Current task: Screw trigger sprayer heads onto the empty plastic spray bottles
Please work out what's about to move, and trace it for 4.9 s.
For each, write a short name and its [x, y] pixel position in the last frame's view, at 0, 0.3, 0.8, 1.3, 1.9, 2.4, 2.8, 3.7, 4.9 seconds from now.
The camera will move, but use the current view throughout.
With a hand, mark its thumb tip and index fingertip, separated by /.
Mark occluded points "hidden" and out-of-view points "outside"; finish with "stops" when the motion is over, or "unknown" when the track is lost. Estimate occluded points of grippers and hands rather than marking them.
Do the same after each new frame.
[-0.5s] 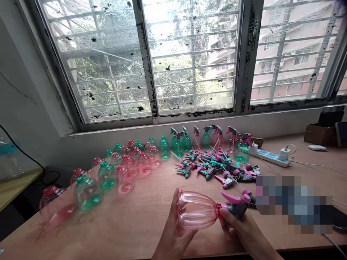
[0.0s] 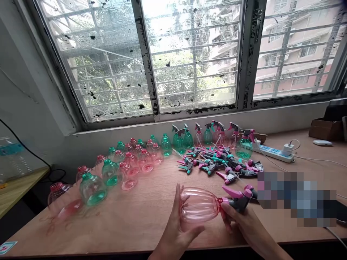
left hand: [200, 225]/[178, 186] [201, 225]/[180, 186] [198, 223]/[178, 187] [199, 222]/[178, 186] [200, 223]/[179, 187] [199, 220]/[179, 187] [200, 219]/[178, 186] [195, 214]/[183, 189] [197, 215]/[182, 189]

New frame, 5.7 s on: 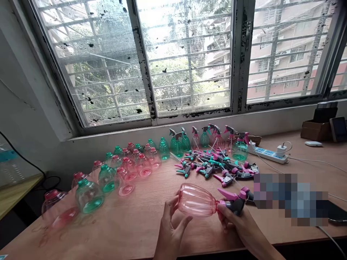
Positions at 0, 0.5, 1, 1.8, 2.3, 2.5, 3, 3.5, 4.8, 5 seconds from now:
pink translucent plastic bottle: [197, 201] [198, 208] [198, 211] [200, 207] stops
left hand: [191, 213]/[181, 199] [195, 223]/[182, 194] [194, 224]/[181, 194] [198, 228]/[179, 191] [199, 229]/[178, 191] [198, 230]/[177, 191] [199, 233]/[178, 192] [197, 231]/[179, 192] [195, 226]/[177, 192] [196, 230]/[175, 192]
right hand: [219, 203]/[220, 211] [220, 203]/[223, 217] [221, 204]/[220, 208] [222, 203]/[224, 216] [223, 205]/[223, 211] [223, 205]/[222, 211] [224, 205]/[225, 217] [225, 204]/[221, 204] [224, 203]/[223, 207] [224, 204]/[224, 214]

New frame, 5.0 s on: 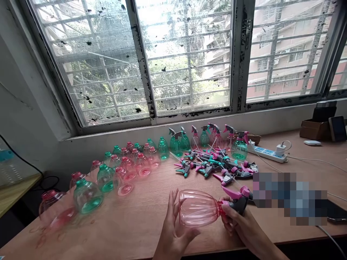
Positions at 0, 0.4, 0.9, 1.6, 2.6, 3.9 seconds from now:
right hand: [223, 203]/[224, 213] [224, 203]/[220, 204] stops

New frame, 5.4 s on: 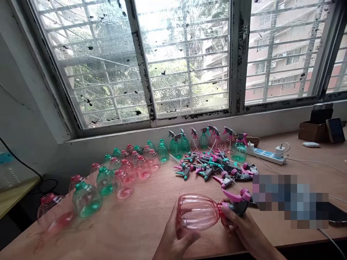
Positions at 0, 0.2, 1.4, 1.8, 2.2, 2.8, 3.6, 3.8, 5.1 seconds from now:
left hand: [195, 235]/[181, 196] [196, 233]/[178, 194] [200, 243]/[176, 195] [200, 239]/[180, 196] [198, 241]/[180, 197] [201, 237]/[182, 195] [199, 239]/[179, 197] [199, 236]/[180, 197] [195, 234]/[179, 196]
right hand: [223, 205]/[223, 213] [223, 203]/[221, 207] [224, 205]/[221, 206] [225, 205]/[222, 205] [225, 204]/[221, 206] [224, 204]/[223, 210] [224, 204]/[222, 209] [224, 204]/[222, 208] [223, 206]/[226, 219]

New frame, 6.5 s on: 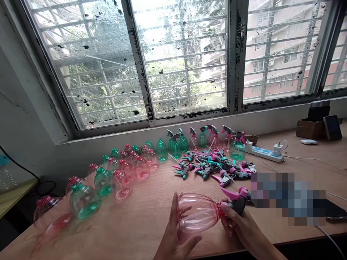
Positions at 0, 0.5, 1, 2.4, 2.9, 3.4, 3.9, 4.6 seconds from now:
right hand: [222, 204]/[218, 206] [222, 202]/[220, 206] [222, 203]/[221, 211] [222, 203]/[220, 208] [221, 203]/[222, 213] [221, 204]/[218, 205] [222, 203]/[220, 206] [222, 199]/[223, 211]

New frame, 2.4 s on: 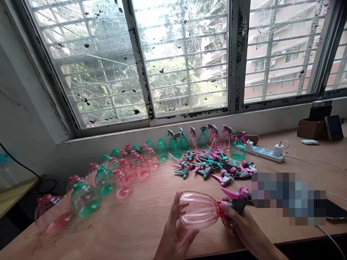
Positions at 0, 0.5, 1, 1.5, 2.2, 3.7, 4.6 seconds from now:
pink translucent plastic bottle: [198, 209] [198, 210] [197, 211] [197, 210] [199, 209] [196, 207] [190, 209]
pink and grey trigger sprayer head: [238, 202] [238, 202] [237, 203] [237, 202] [236, 200] [235, 205] [233, 224]
left hand: [192, 228]/[177, 194] [192, 229]/[176, 195] [194, 230]/[175, 194] [195, 232]/[177, 194] [193, 228]/[179, 196] [188, 223]/[178, 196] [183, 221]/[170, 192]
right hand: [222, 203]/[220, 207] [221, 202]/[223, 213] [222, 203]/[219, 204] [222, 203]/[220, 205] [222, 198]/[223, 210] [219, 209]/[220, 209] [215, 224]/[213, 216]

